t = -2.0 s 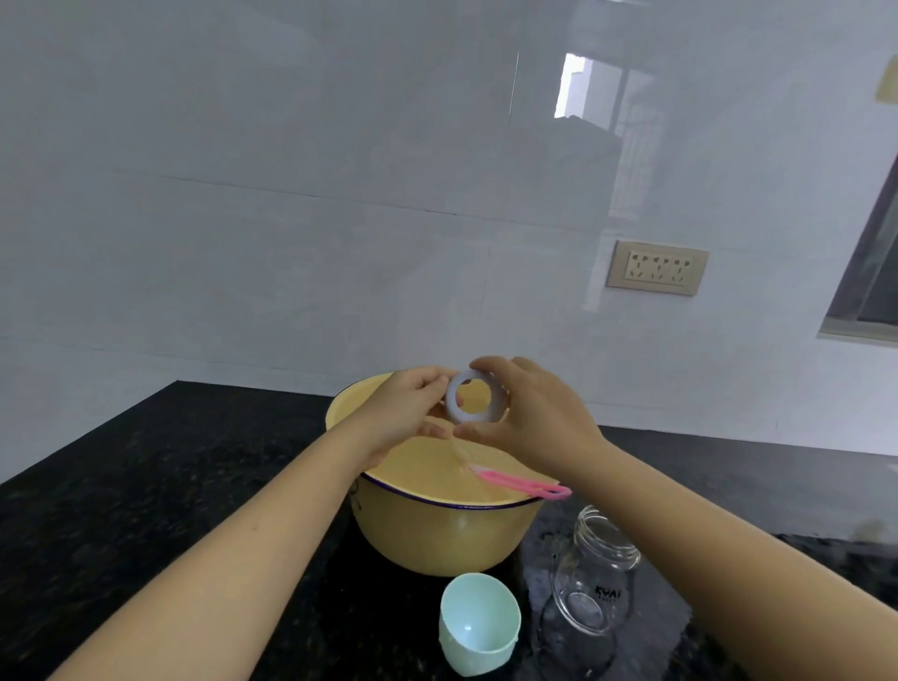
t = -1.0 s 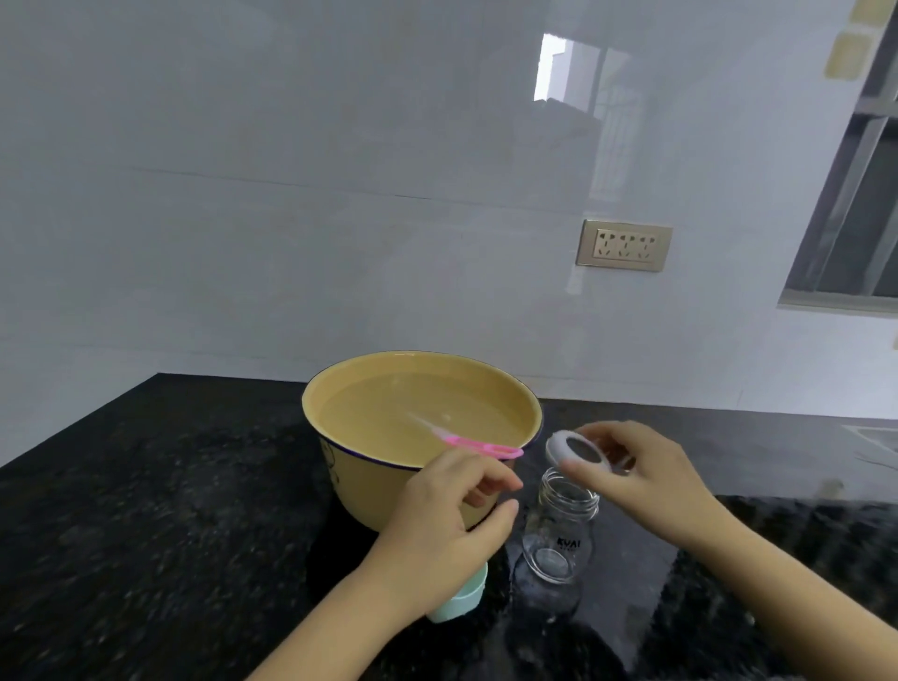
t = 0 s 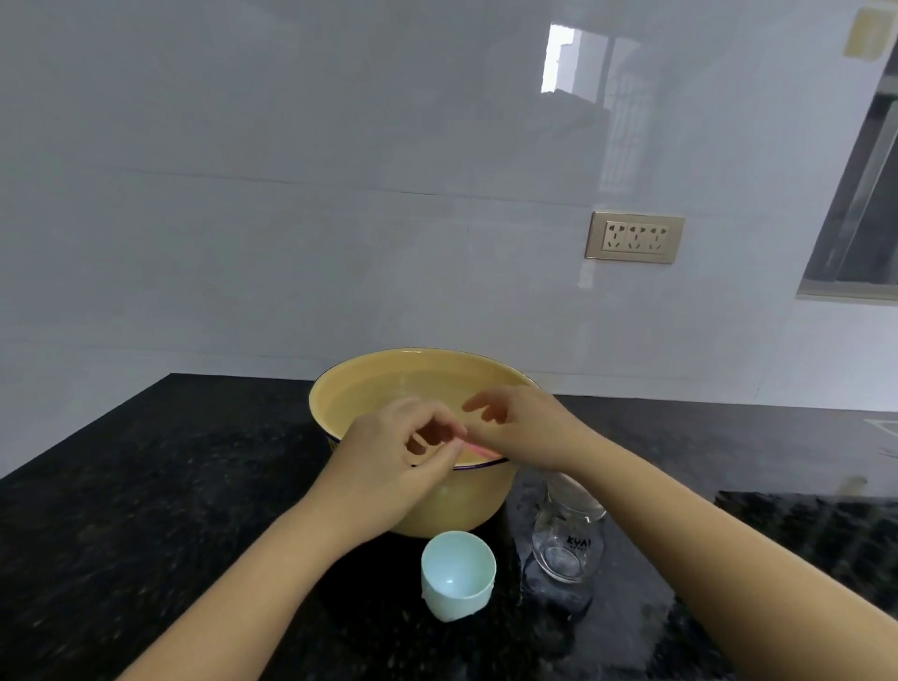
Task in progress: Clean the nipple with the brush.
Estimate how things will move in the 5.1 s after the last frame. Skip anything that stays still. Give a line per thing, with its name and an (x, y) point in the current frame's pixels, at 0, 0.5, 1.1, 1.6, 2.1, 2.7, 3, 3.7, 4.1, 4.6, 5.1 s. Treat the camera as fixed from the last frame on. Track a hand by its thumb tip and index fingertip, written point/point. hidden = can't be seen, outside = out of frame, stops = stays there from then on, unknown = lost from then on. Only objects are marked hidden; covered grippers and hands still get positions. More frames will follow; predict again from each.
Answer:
pink-handled sponge brush: (477, 448) (463, 401) (473, 359) (469, 375) (477, 373) stops
left hand: (461, 441)/(471, 440) (400, 410)/(407, 412) (399, 396)/(401, 394) (389, 440)/(417, 425) (452, 439)/(468, 406) (463, 456)/(486, 444) (425, 458)/(451, 462) (400, 424)/(422, 402) (429, 431)/(432, 425) (421, 413)/(430, 424) (437, 400)/(435, 413)
right hand: (452, 423)/(458, 406) (502, 398)/(470, 386) (505, 364)/(490, 354) (496, 372)/(487, 370) (484, 367)/(498, 373) (495, 368)/(497, 370) (505, 371)/(498, 368) (498, 372)/(496, 370) (498, 371)/(496, 370) (500, 371)/(496, 369) (506, 373)/(496, 368)

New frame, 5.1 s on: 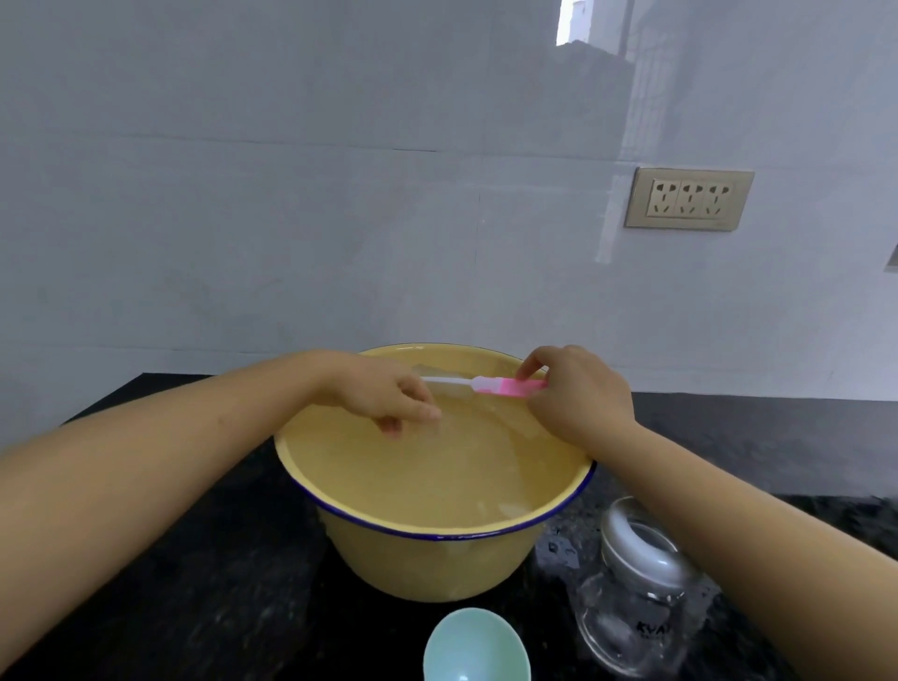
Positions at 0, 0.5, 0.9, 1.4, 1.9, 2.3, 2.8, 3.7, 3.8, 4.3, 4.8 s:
pink-handled sponge brush: (498, 385) (497, 387) (499, 403) (506, 409) (516, 371) (500, 404) (463, 422) (476, 399) (479, 420) (490, 433) (485, 428)
clear silicone nipple: hidden (412, 429) (417, 436) (405, 442) (396, 432) (392, 401) (397, 404) (406, 425) (412, 428) stops
left hand: (444, 414)/(442, 428) (450, 392)/(432, 425) (438, 425)/(429, 429) (427, 482)/(412, 451) (417, 471)/(401, 435) (412, 434)/(394, 418) (407, 438)/(401, 408) (419, 463)/(396, 436) (419, 464)/(412, 437) (423, 465)/(437, 422) (423, 464)/(428, 433)
right hand: (532, 376)/(519, 369) (532, 378)/(517, 370) (527, 392)/(515, 386) (503, 419)/(489, 419) (498, 372)/(482, 358) (480, 397)/(457, 380) (458, 412)/(462, 420) (459, 391)/(470, 390) (465, 392)/(477, 404) (476, 445)/(474, 414) (469, 402)/(496, 446)

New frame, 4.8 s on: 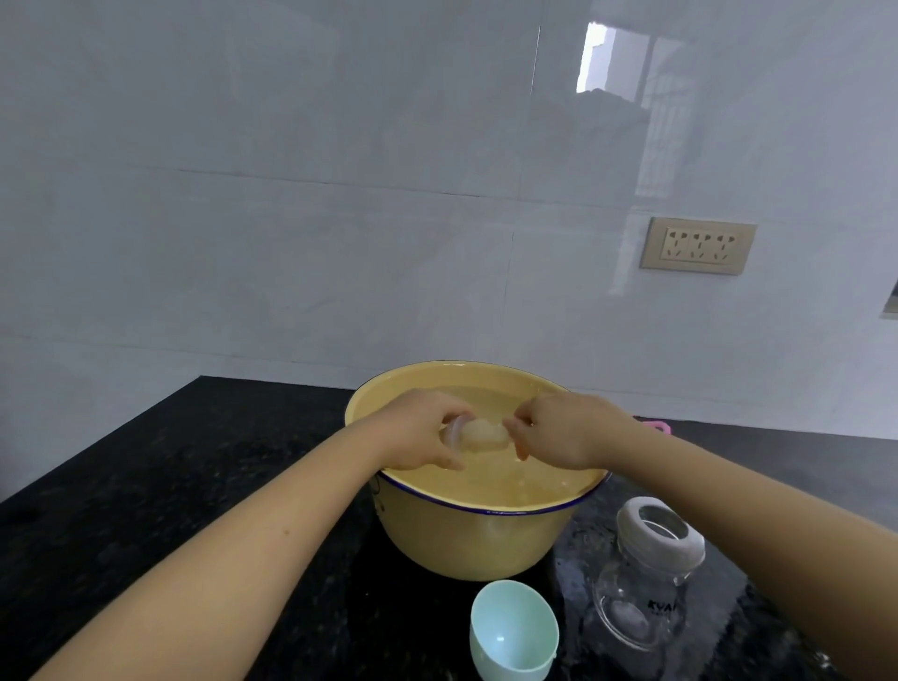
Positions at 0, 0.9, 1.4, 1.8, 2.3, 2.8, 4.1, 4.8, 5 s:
pink-handled sponge brush: (519, 434) (542, 439) (521, 432) (519, 418) (475, 399) (463, 383) (502, 396) (494, 374) (515, 394)
clear silicone nipple: (457, 433) (445, 441) (448, 423) (456, 421) (435, 387) (439, 385) (465, 405) (488, 389) (498, 394)
left hand: (466, 462)/(469, 436) (446, 459)/(456, 437) (458, 459)/(464, 409) (465, 450)/(458, 425) (472, 428)/(460, 396) (470, 408)/(428, 338) (472, 389)/(469, 410) (488, 387)/(497, 385) (497, 388)/(512, 390)
right hand: (507, 411)/(527, 450) (534, 426)/(513, 427) (502, 412)/(476, 403) (529, 398)/(487, 401) (501, 406)/(461, 355) (511, 399)/(455, 344) (513, 402)/(482, 371) (507, 373)/(479, 349) (505, 387)/(483, 392)

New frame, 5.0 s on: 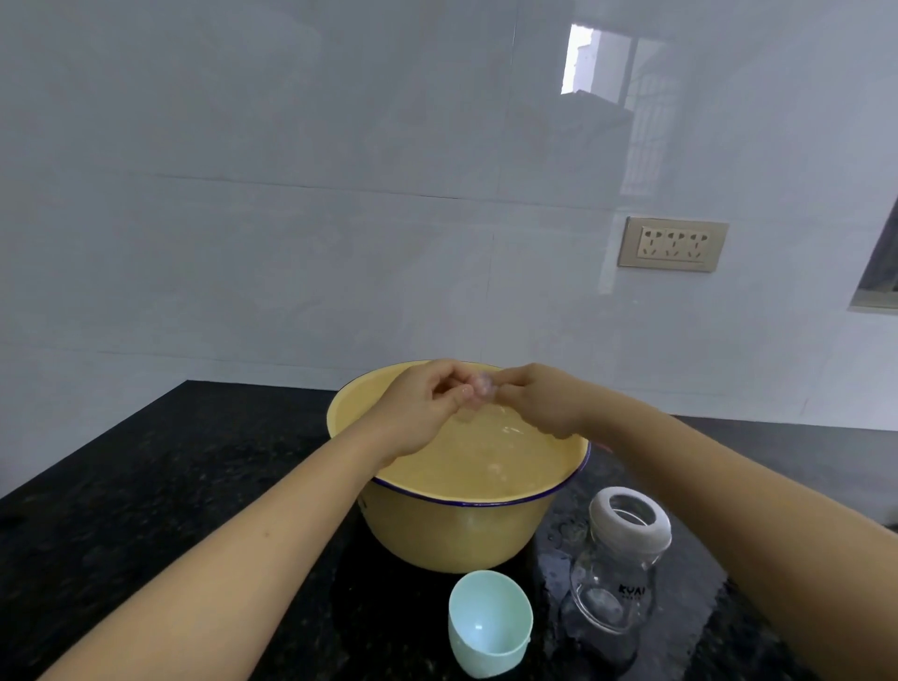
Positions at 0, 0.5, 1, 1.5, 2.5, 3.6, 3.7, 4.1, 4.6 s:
pink-handled sponge brush: (492, 390) (523, 397) (478, 398) (513, 428) (511, 396) hidden hidden hidden (527, 514)
clear silicone nipple: (476, 390) (438, 388) (453, 383) (435, 374) (443, 400) (450, 458) (450, 462) (450, 402) (470, 383)
left hand: (474, 385)/(489, 387) (439, 389)/(441, 381) (444, 371)/(460, 386) (435, 373)/(447, 371) (439, 407)/(445, 400) (431, 465)/(432, 462) (444, 461)/(442, 461) (432, 399)/(440, 404) (457, 395)/(480, 392)
right hand: (483, 384)/(462, 389) (496, 357)/(470, 336) (497, 397)/(463, 376) (482, 389)/(451, 363) (491, 368)/(450, 337) (500, 411)/(495, 403) (498, 408)/(497, 407) (499, 400)/(478, 395) (460, 367)/(448, 366)

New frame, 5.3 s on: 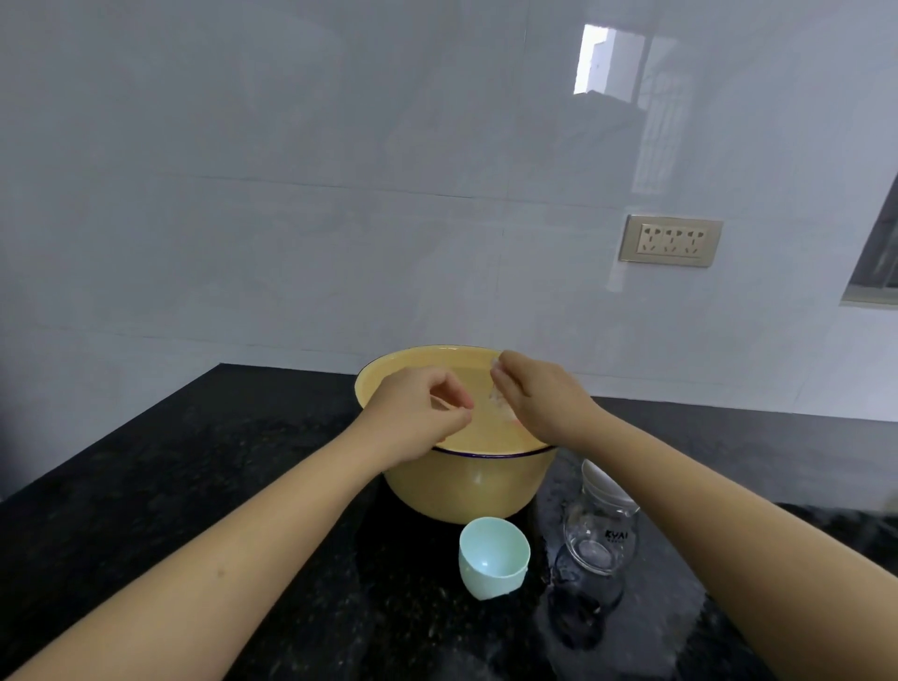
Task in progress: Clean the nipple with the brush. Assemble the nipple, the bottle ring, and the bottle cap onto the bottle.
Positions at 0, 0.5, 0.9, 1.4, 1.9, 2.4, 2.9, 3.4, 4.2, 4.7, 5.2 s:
white bottle ring: (608, 489) (608, 489) (608, 489) (614, 483) (597, 490) (515, 524) (506, 524) (509, 517) (494, 486) (460, 478) (450, 481)
clear silicone nipple: (501, 393) (494, 396) (596, 413) (617, 454) (599, 463) (516, 492) (508, 490) (513, 476) (594, 433) (526, 347) (500, 377)
mint green bottle cap: (494, 556) (494, 556) (495, 558) (481, 548) (420, 533) (392, 530) (390, 532) (408, 521) stops
clear glass baby bottle: (600, 528) (600, 528) (600, 528) (603, 528) (586, 542) (504, 579) stops
left hand: (468, 406)/(471, 405) (477, 478)/(484, 481) (502, 555)/(501, 539) (491, 574)/(475, 578) (420, 559)/(415, 553) (389, 559)/(399, 522) (413, 568)/(412, 506) (527, 559)/(499, 461) (513, 527)/(501, 481) (475, 515)/(467, 474) (463, 516)/(459, 473)
right hand: (495, 363)/(513, 389) (484, 385)/(477, 381) (585, 395)/(573, 390) (589, 467)/(590, 445) (563, 515)/(574, 456) (481, 554)/(490, 480) (499, 495)/(487, 469) (511, 469)/(496, 459) (546, 441)/(592, 452) (520, 372)/(533, 361) (480, 374)/(495, 384)

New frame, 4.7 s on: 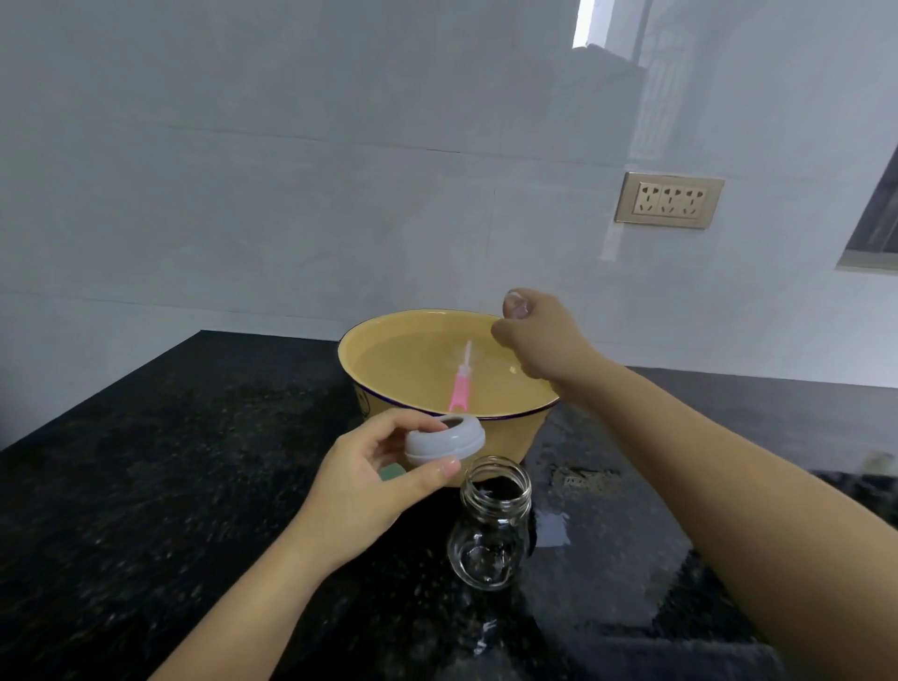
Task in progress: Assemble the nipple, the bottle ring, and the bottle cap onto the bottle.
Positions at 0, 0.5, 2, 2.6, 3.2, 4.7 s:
white bottle ring: (445, 440) (434, 442) (439, 454) (492, 469) (498, 480) (494, 483)
clear silicone nipple: (516, 306) (488, 339) (495, 492) hidden hidden hidden
left hand: (460, 475)/(452, 435) (447, 477)/(444, 434) (442, 488)/(420, 401) (500, 518)/(481, 405) (495, 534)/(477, 432) (497, 538)/(477, 439)
right hand: (510, 333)/(523, 321) (468, 335)/(483, 346) (479, 491)/(479, 468) (486, 495)/(474, 436) (485, 508)/(504, 459) (483, 495)/(468, 453)

